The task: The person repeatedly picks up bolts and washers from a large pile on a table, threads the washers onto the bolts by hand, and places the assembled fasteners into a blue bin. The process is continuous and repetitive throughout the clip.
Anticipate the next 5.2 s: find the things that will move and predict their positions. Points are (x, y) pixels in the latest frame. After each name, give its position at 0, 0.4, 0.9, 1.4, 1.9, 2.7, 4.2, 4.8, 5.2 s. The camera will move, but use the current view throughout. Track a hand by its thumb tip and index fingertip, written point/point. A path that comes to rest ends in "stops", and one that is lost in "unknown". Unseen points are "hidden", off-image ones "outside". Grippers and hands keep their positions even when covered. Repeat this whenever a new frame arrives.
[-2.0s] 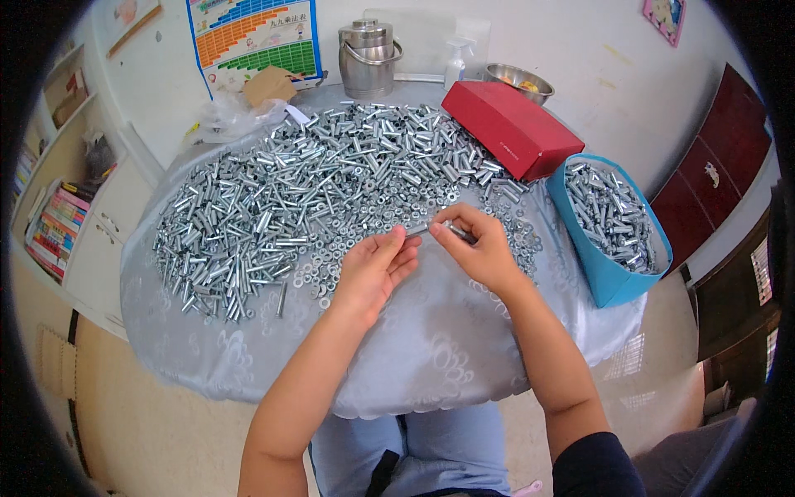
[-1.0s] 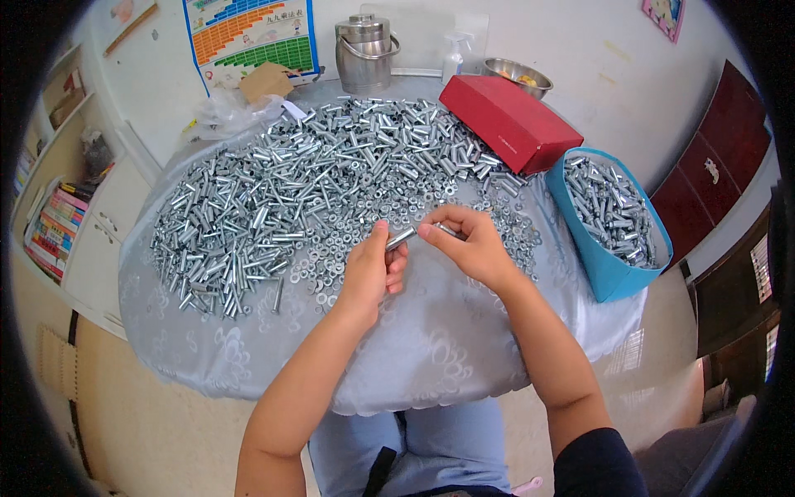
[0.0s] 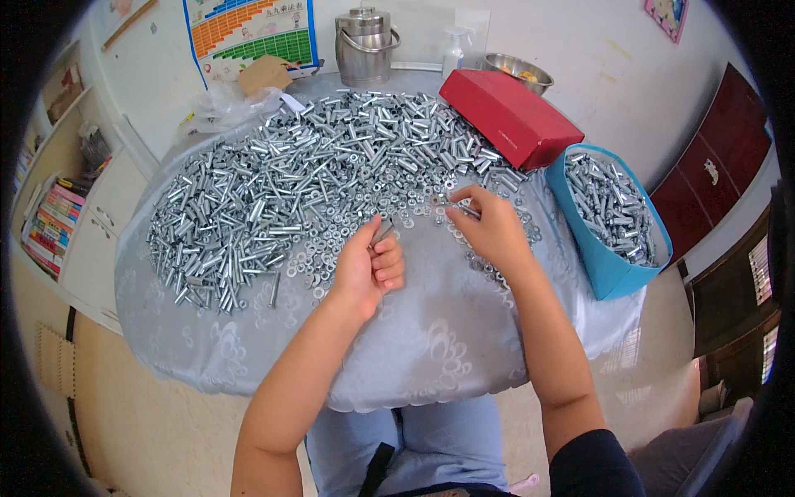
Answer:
silver sleeved anchor bolt: (383, 232) (385, 235) (396, 233) (398, 233) (397, 231) (402, 234) (398, 231) (401, 236) (405, 235)
silver bolt: (467, 211) (457, 221) (457, 216) (455, 218) (453, 225) (447, 222) (451, 224) (458, 223) (452, 228)
small metal washer: hidden (441, 219) (419, 217) (417, 218) (415, 218) (415, 226) hidden hidden hidden
left hand: (377, 215)/(373, 251) (379, 215)/(375, 253) (385, 219)/(381, 255) (386, 218)/(383, 255) (384, 216)/(382, 252) (393, 220)/(387, 255) (387, 218)/(378, 253) (392, 216)/(384, 254) (393, 216)/(384, 255)
right hand: (452, 214)/(457, 206) (448, 227)/(450, 218) (425, 220)/(426, 215) (423, 219)/(424, 214) (422, 221)/(421, 215) (424, 224)/(423, 216) (420, 228)/(421, 217) (424, 232)/(428, 228) (420, 244)/(420, 230)

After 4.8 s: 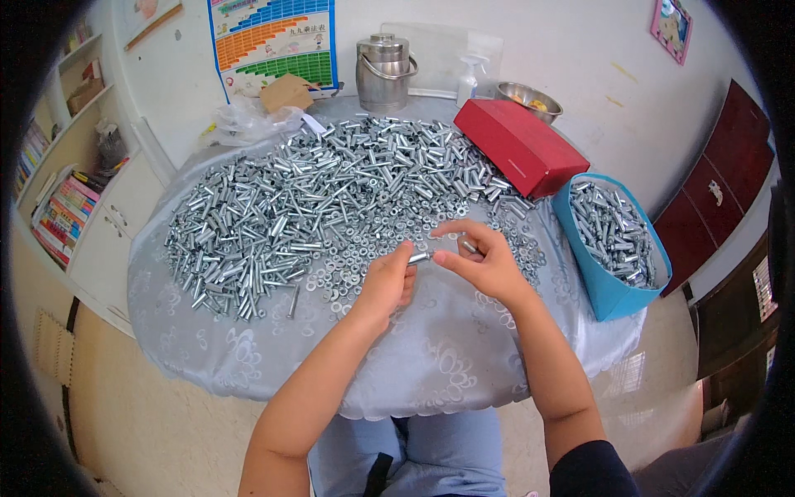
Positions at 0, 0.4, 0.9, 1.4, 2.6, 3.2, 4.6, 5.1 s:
silver sleeved anchor bolt: (417, 257) (421, 257) (423, 259) (423, 259) (424, 265) (529, 179) hidden hidden
silver bolt: (471, 247) (464, 252) (471, 252) (473, 252) (458, 265) hidden (460, 256) (439, 265)
left hand: (410, 239)/(401, 273) (411, 239)/(401, 274) (412, 240)/(408, 274) (413, 238)/(400, 275) (412, 241)/(413, 279) (386, 226)/(401, 267) (364, 221)/(359, 226) (346, 223)/(345, 209)
right hand: (439, 255)/(443, 251) (435, 265)/(435, 253) (441, 268)/(441, 253) (443, 269)/(442, 253) (433, 268)/(449, 272) (554, 189)/(544, 213) (445, 265)/(447, 241) (435, 270)/(432, 257)

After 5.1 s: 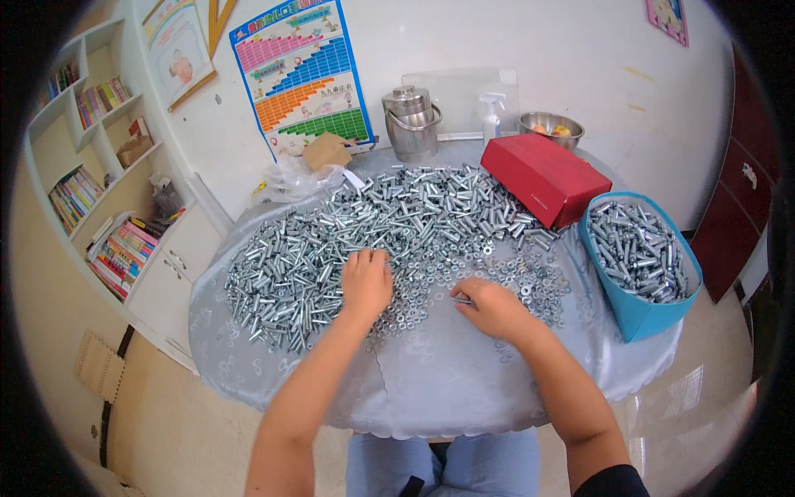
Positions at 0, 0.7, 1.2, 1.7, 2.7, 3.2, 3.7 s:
silver bolt: (465, 301) (460, 307) (474, 284) (487, 273) (459, 285) (446, 279) (451, 300)
silver metal sleeve: hidden hidden (432, 248) (436, 280) (448, 290) (436, 283) (446, 290)
left hand: (382, 269)/(380, 256) (391, 237)/(381, 230) (429, 258)/(422, 246) (449, 285)/(445, 272) (467, 294)/(461, 284) (458, 285)/(454, 272) (442, 270)/(448, 271)
right hand: (461, 306)/(458, 294) (458, 313)/(457, 302) (471, 289)/(474, 277) (471, 276)/(475, 267) (466, 281)/(467, 257) (480, 273)/(478, 265) (505, 295)/(499, 286)

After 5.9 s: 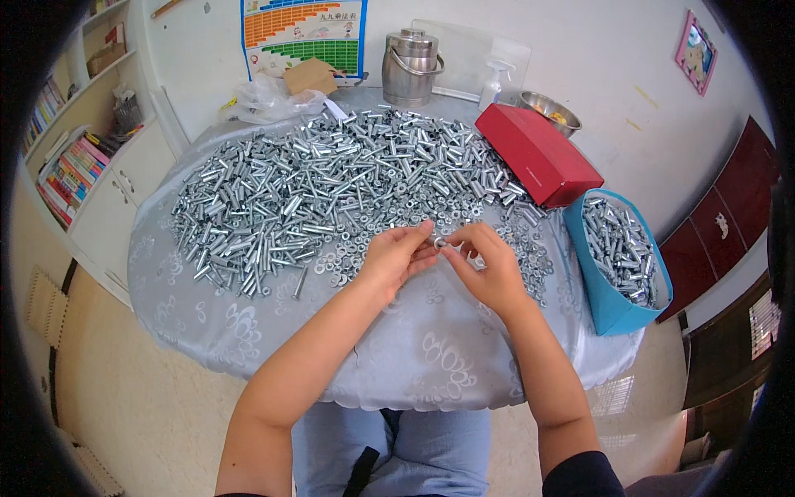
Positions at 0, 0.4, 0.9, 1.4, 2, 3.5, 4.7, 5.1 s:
silver bolt: (437, 246) (451, 238) hidden hidden hidden (446, 240) hidden hidden
silver metal sleeve: (426, 246) (444, 244) (431, 242) (431, 245) (435, 246) (439, 243) (425, 239) (427, 238)
left hand: (429, 219)/(430, 236) (443, 224)/(442, 257) (433, 218)/(413, 260) (435, 220)/(415, 261) (437, 224)/(416, 263) (437, 223)/(420, 255) (426, 217)/(411, 251) (426, 218)/(412, 251)
right hand: (449, 252)/(455, 241) (458, 239)/(460, 233) (484, 232)/(481, 219) (481, 248)/(480, 241) (485, 249)/(484, 242) (455, 241)/(453, 228) (489, 253)/(487, 244) (490, 252)/(490, 244)

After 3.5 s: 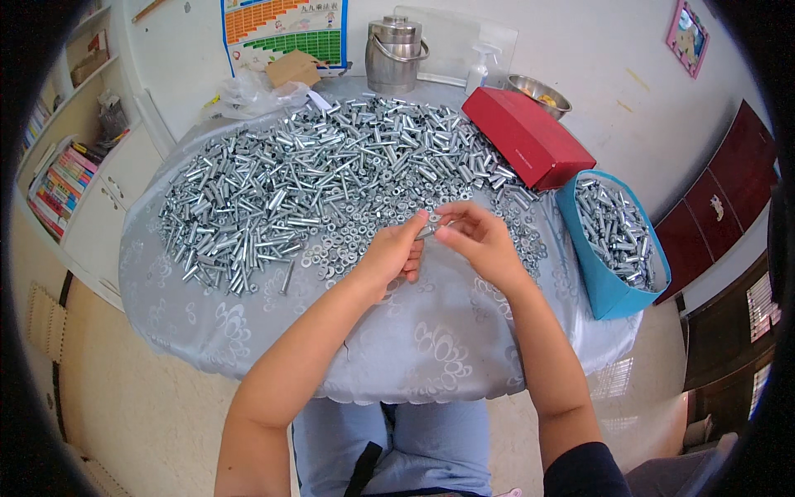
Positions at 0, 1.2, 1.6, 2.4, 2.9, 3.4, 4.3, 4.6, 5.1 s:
silver bolt: (434, 227) hidden hidden (434, 227) (431, 239) (437, 243) stops
small hex nut: hidden hidden (475, 230) (438, 226) (434, 239) (439, 243) stops
left hand: (424, 210)/(408, 243) (412, 204)/(398, 240) (412, 205)/(399, 241) (419, 208)/(407, 242) (417, 217)/(407, 256) stops
right hand: (443, 228)/(441, 214) (480, 239)/(477, 230) (480, 237)/(480, 230) (443, 232)/(440, 221) (439, 241)/(441, 238) (435, 250)/(438, 245) (438, 246)/(441, 249) (438, 249)/(440, 248) (437, 246)/(440, 258)

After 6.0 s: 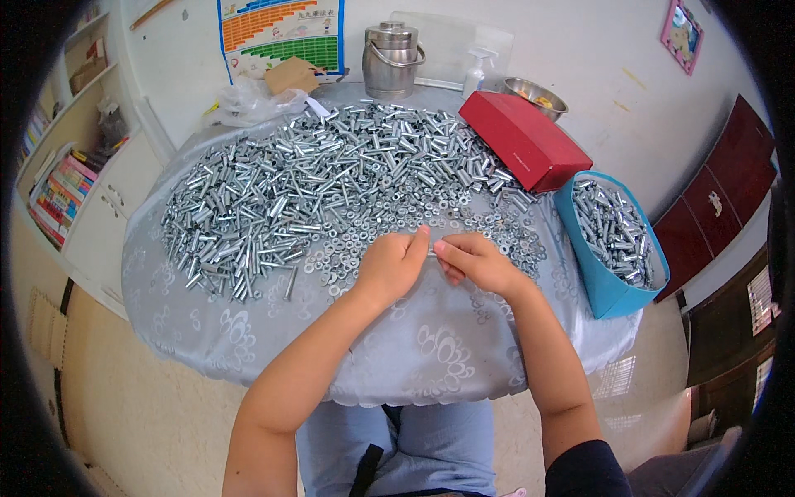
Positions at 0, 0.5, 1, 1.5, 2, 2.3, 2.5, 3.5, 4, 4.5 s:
silver bolt: (502, 202) (538, 175) hidden hidden hidden hidden hidden hidden hidden hidden
silver metal sleeve: (431, 252) (538, 172) hidden hidden hidden hidden hidden hidden hidden hidden
silver metal sleeve: hidden hidden hidden hidden (514, 193) (478, 192) (466, 205) (442, 212) (441, 216) (423, 220)
silver bolt: hidden hidden hidden hidden hidden hidden hidden (389, 210) (399, 221) (410, 221)
left hand: (427, 230)/(410, 265) (424, 224)/(408, 248) (408, 213)/(396, 229) (329, 190)/(326, 185) (327, 213)/(326, 195) (330, 214)/(332, 201) (345, 208)/(342, 197) (394, 213)/(394, 205) (411, 224)/(411, 217) (411, 221)/(417, 201)
right hand: (436, 244)/(450, 270) (567, 184)/(551, 210) (562, 184)/(550, 193) (514, 213)/(515, 210) (517, 207)/(519, 195) (485, 211)/(483, 197) (477, 216)/(469, 207) (457, 212)/(452, 203) (458, 211)/(448, 207) (443, 221)/(438, 210)

